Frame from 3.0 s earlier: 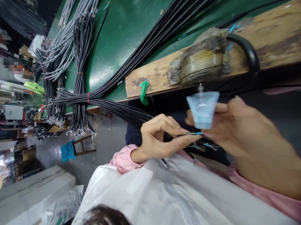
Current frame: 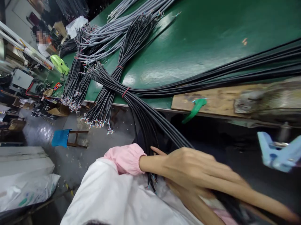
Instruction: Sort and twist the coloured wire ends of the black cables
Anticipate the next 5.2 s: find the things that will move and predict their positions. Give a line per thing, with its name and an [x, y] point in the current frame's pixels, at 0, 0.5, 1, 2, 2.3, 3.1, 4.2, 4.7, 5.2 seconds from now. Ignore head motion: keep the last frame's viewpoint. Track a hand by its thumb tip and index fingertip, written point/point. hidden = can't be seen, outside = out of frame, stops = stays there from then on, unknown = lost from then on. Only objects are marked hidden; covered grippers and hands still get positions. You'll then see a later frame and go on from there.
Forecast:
bunch of black cables with coloured wire ends: hidden [149, 118] [159, 121] [163, 122] [162, 122] [163, 123] [169, 117] [167, 120] [165, 122]
light blue clothes peg: [279, 154] [279, 154] [279, 154] [279, 154] [279, 154] [279, 154] [299, 145] [290, 148] [290, 148]
right hand: [137, 142]/[137, 136] [189, 154]/[183, 154] [247, 166]/[228, 160] [257, 168]/[245, 169] [259, 170]/[247, 179] [277, 183]/[249, 180] outside/[260, 146] outside/[293, 191] outside

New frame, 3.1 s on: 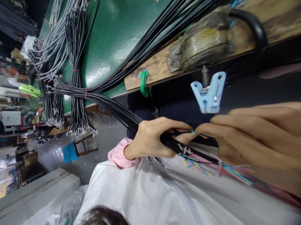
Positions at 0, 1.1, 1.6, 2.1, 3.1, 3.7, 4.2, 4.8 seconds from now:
left hand: [198, 138]/[192, 129] [230, 129]/[195, 120] [186, 130]/[198, 127] [189, 133]/[204, 127] [205, 140]/[187, 136] [186, 139]/[199, 129] [181, 141]/[189, 145] [187, 141]/[187, 136]
right hand: [209, 131]/[191, 137] [248, 61]/[186, 105] [231, 131]/[220, 133] [226, 136]/[233, 143] [196, 125]/[192, 129] [196, 130]/[190, 132] [193, 132]/[187, 142] [195, 135]/[185, 143]

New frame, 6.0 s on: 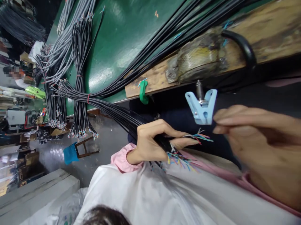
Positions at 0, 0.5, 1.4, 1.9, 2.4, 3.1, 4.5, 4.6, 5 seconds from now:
left hand: [207, 148]/[184, 140] [216, 153]/[183, 147] [185, 153]/[188, 152] [191, 149]/[189, 139] [207, 149]/[182, 137] [191, 145]/[188, 140] [189, 145]/[194, 146] [191, 149]/[187, 148] [192, 153]/[176, 145]
right hand: [211, 121]/[206, 129] [198, 138]/[192, 146] [204, 132]/[198, 139] [200, 138]/[200, 147] [220, 91]/[178, 111] [224, 114]/[207, 128] [206, 140]/[213, 152] [194, 138]/[205, 149] [185, 136]/[183, 139]

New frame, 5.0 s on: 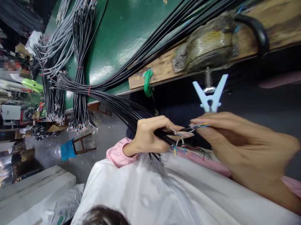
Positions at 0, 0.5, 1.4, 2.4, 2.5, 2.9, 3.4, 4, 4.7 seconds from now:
left hand: [198, 142]/[179, 136] [184, 135]/[196, 122] [178, 137]/[189, 130] [220, 136]/[189, 127] [222, 139]/[192, 127] [197, 132]/[191, 122] [191, 129]/[183, 127] [190, 125]/[185, 123] [185, 137]/[187, 139]
right hand: [191, 125]/[189, 128] [192, 126]/[193, 133] [202, 126]/[194, 135] [245, 60]/[188, 100] [243, 64]/[190, 102] [210, 109]/[204, 117] [191, 124]/[191, 122] [190, 117]/[186, 122] [203, 120]/[198, 127]

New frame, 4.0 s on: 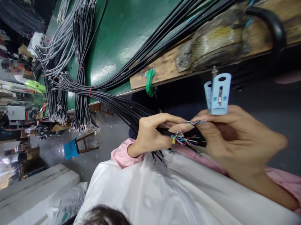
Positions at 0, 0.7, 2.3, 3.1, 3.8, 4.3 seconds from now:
left hand: [193, 127]/[188, 125] [188, 139]/[191, 141] [229, 136]/[202, 128] [192, 131]/[190, 133] [188, 125]/[179, 138] [190, 126]/[178, 137]
right hand: [193, 119]/[189, 124] [207, 123]/[203, 129] [239, 85]/[209, 110] [190, 122]/[189, 131] [194, 123]/[185, 138] [203, 123]/[187, 136]

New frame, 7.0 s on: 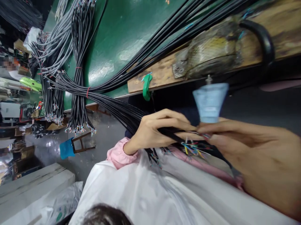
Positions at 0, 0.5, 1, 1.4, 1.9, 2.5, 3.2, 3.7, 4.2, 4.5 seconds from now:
left hand: [198, 141]/[191, 133] [199, 147]/[182, 135] [206, 137]/[192, 133] [201, 148]/[195, 149] [196, 147]/[188, 131] [184, 143]/[192, 130] [188, 140]/[191, 131] [210, 148]/[184, 138] [233, 143]/[181, 133] [220, 144]/[188, 135]
right hand: [202, 135]/[199, 137] [199, 134]/[202, 138] [205, 130]/[208, 137] [209, 146]/[207, 151] [185, 131]/[187, 140] [178, 131]/[179, 136] [185, 127]/[188, 137] [240, 86]/[187, 104] [245, 78]/[187, 107] [259, 89]/[199, 105]

